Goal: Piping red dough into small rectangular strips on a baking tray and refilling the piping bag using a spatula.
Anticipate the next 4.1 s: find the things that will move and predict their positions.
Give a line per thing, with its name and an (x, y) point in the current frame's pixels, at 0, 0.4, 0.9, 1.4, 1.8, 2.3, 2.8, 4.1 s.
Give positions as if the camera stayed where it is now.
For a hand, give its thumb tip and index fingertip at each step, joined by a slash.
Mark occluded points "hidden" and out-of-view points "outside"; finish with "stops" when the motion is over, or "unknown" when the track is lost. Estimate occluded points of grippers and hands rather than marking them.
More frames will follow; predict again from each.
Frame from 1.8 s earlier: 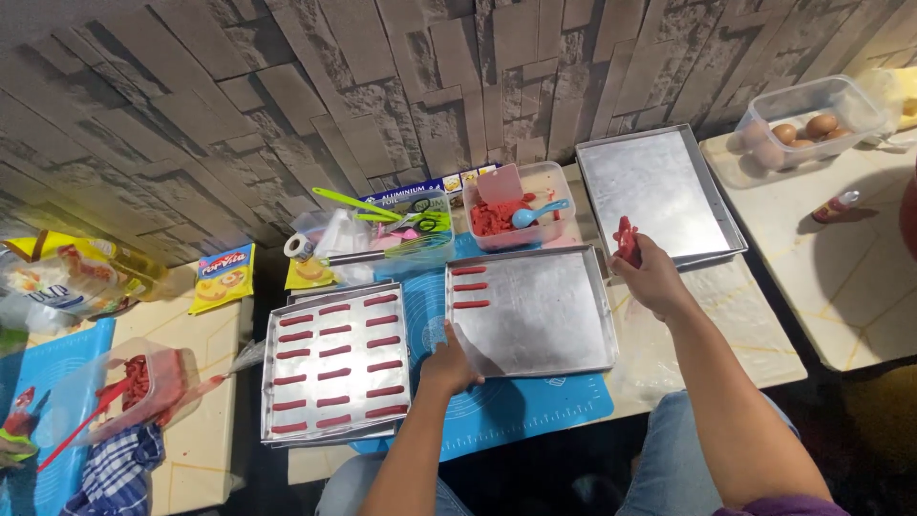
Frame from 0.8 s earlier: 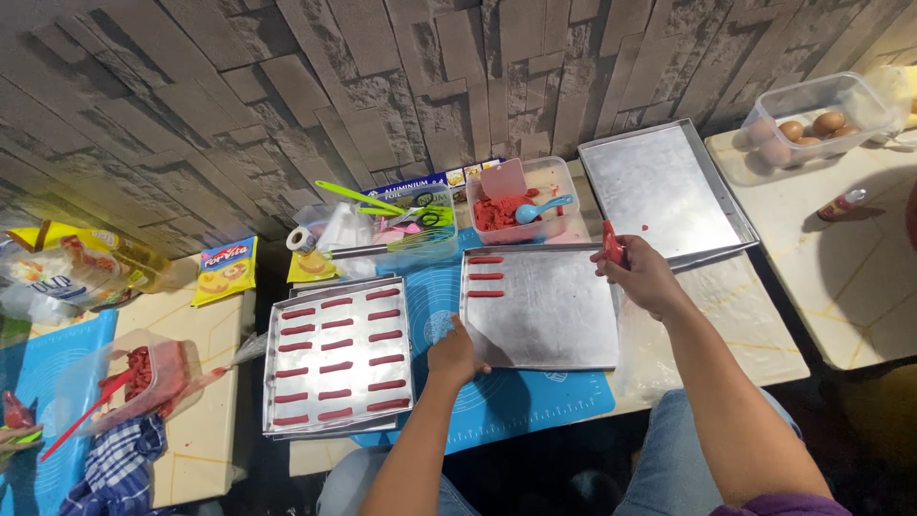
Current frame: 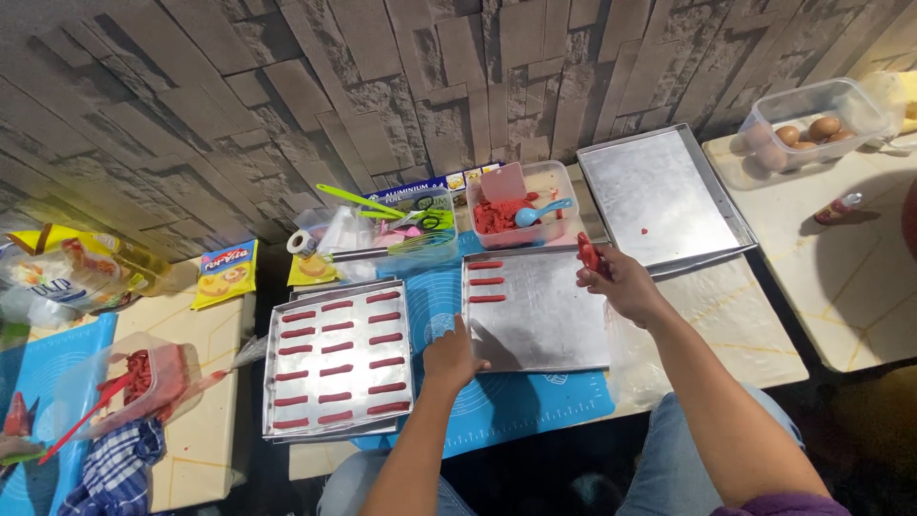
clear piping bag of red dough: (596, 271) (546, 308) (521, 332) (517, 336) (522, 329) (533, 322) (538, 325) (527, 339)
left hand: (492, 368)/(456, 318) (527, 335)/(524, 316) (520, 327)/(529, 345) (518, 326)/(524, 347) (513, 328)/(529, 341) (534, 333)/(546, 352) (541, 357)/(547, 369) (525, 336)/(544, 333)
right hand: (581, 273)/(585, 252) (534, 289)/(525, 286) (508, 324)/(501, 334) (506, 341)/(496, 331) (515, 312)/(513, 330) (528, 304)/(520, 317) (538, 315)/(531, 310) (523, 312)/(520, 324)

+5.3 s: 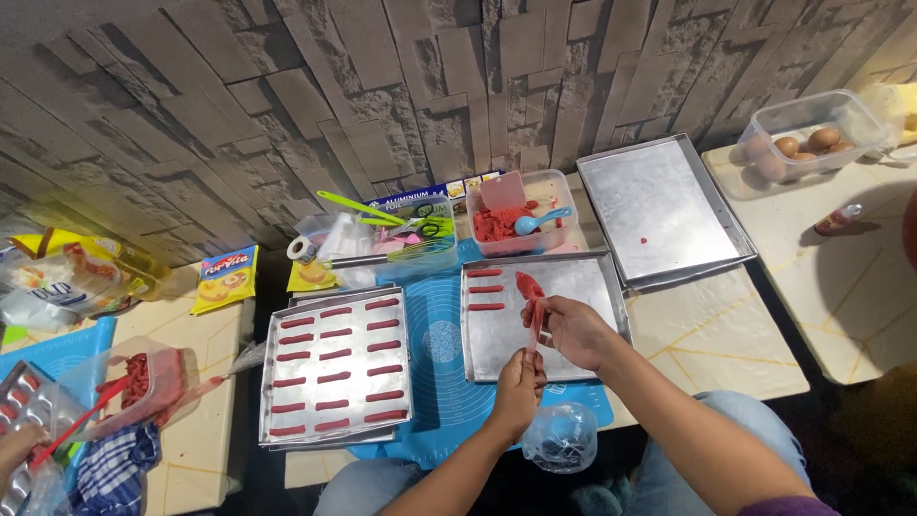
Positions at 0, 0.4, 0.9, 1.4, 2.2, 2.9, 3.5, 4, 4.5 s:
clear piping bag of red dough: (534, 322) (538, 332) (550, 322) (548, 320) (546, 317) (545, 315) (510, 330) stops
left hand: (530, 351)/(540, 369) (537, 351)/(545, 370) (553, 362)/(557, 380) (550, 361)/(557, 379) (547, 363)/(551, 375) (553, 362)/(561, 374) (498, 321)/(499, 314) stops
right hand: (540, 301)/(531, 306) (537, 308)/(544, 316) (545, 309)/(551, 310) (546, 304)/(551, 306) (540, 301)/(552, 312) (536, 300)/(536, 314) (515, 329)/(508, 341) (513, 337)/(512, 336) (514, 333)/(514, 354)

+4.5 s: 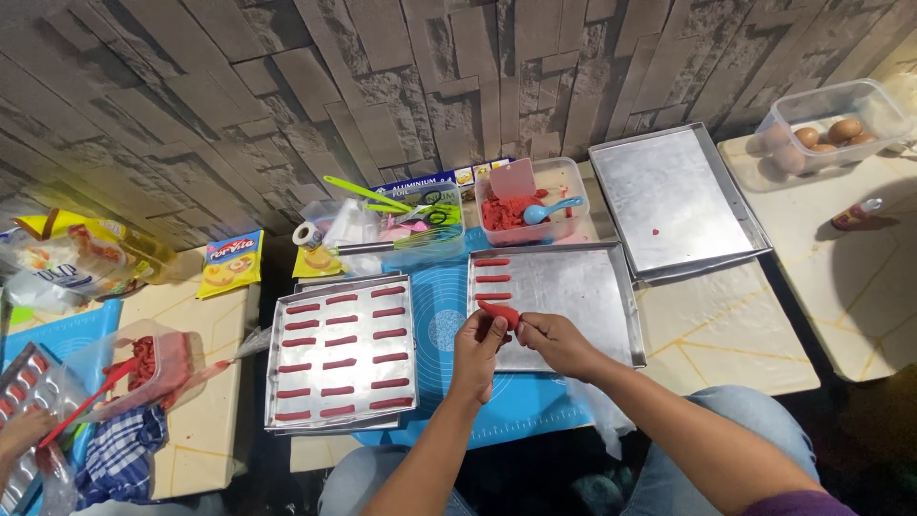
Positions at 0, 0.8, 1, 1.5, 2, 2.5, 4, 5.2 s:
clear piping bag of red dough: (514, 321) (557, 295) (591, 274) (524, 315) (500, 317) (499, 318) (511, 317) (523, 317)
left hand: (507, 313)/(505, 302) (456, 324)/(447, 308) (427, 317)/(422, 307) (474, 337)/(461, 322) (478, 345)/(461, 324) stops
right hand: (521, 323)/(521, 344) (548, 286)/(540, 281) (580, 279)/(578, 267) (515, 320)/(521, 313) (501, 325)/(507, 319) (499, 322)/(506, 320) (517, 321)/(518, 322) (533, 322)/(532, 319)

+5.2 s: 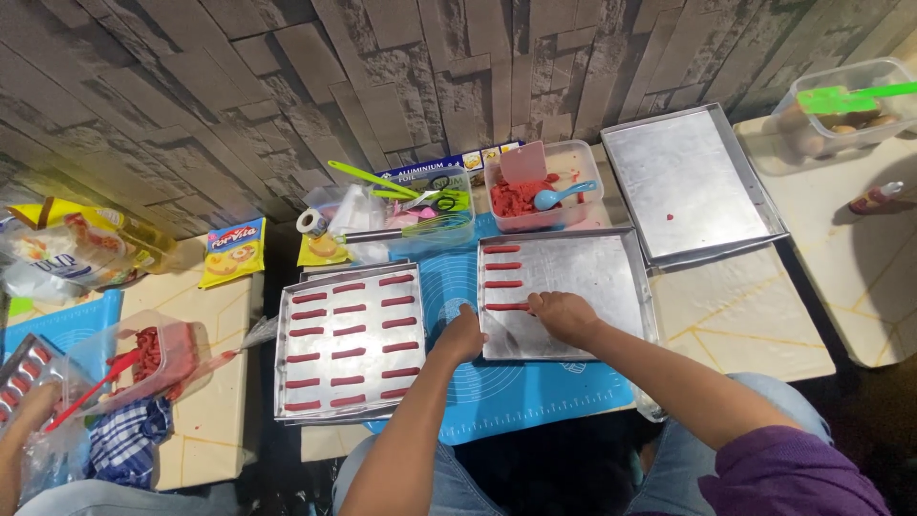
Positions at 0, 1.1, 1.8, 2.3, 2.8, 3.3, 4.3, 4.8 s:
clear piping bag of red dough: (533, 307) (535, 307) (519, 335) (506, 336) (501, 332) (500, 333) (512, 335) (520, 335)
right hand: (543, 311)/(542, 309) (545, 313)/(547, 311) (517, 340)/(523, 338) (508, 341)/(511, 336) (511, 336)/(507, 333) (514, 343)/(506, 333) (523, 341)/(517, 336) (528, 341)/(522, 336)

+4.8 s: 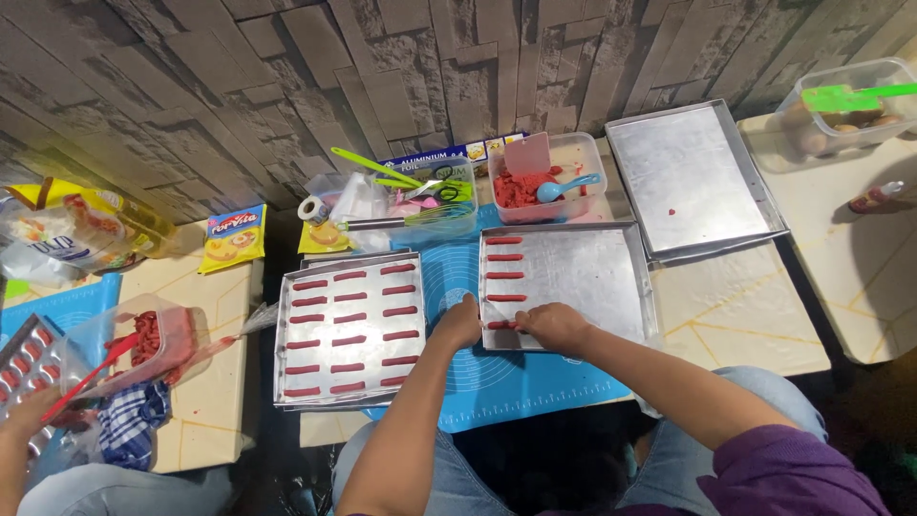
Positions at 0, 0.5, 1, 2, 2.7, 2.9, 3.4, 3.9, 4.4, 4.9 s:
clear piping bag of red dough: (520, 324) (525, 324) (531, 325) (535, 325) (535, 324) (545, 313) (574, 281) (556, 283) (557, 299) (567, 295)
left hand: (486, 321)/(475, 306) (487, 322)/(476, 311) (485, 322)/(475, 308) (486, 321)/(475, 308) (486, 323)/(475, 311) (487, 323)/(477, 312) (483, 319)/(477, 305) (524, 295)/(526, 290) (557, 322)/(567, 334) (570, 322)/(576, 342)
right hand: (529, 330)/(523, 325) (537, 330)/(527, 328) (542, 330)/(531, 329) (541, 333)/(531, 329) (541, 335)/(537, 329) (553, 321)/(556, 317) (576, 291)/(560, 249) (549, 275)/(541, 270) (555, 277)/(549, 283) (563, 275)/(559, 269)

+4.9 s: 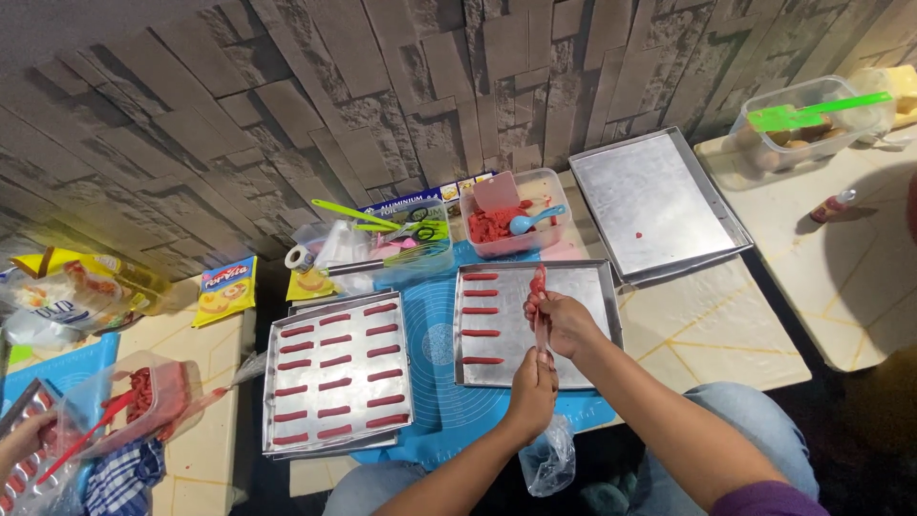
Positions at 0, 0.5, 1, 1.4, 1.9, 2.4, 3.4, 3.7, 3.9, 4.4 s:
clear piping bag of red dough: (542, 324) (519, 318) (524, 319) (543, 322) (546, 325) (523, 313) (546, 321) (540, 327) (534, 334) (547, 336)
left hand: (545, 350)/(552, 371) (521, 344)/(531, 361) (534, 351)/(525, 359) (547, 352)/(551, 372) (558, 363)/(564, 381) (520, 341)/(518, 358) (553, 359)/(555, 379) (546, 360)/(548, 381) (538, 357)/(545, 377) (561, 377)/(564, 391)
right hand: (539, 304)/(534, 299) (527, 294)/(500, 301) (523, 284)/(507, 295) (535, 297)/(537, 296) (538, 299)/(536, 294) (534, 280)/(511, 280) (543, 291)/(540, 290) (536, 293)/(531, 299) (526, 307)/(530, 319) (533, 308)/(542, 314)

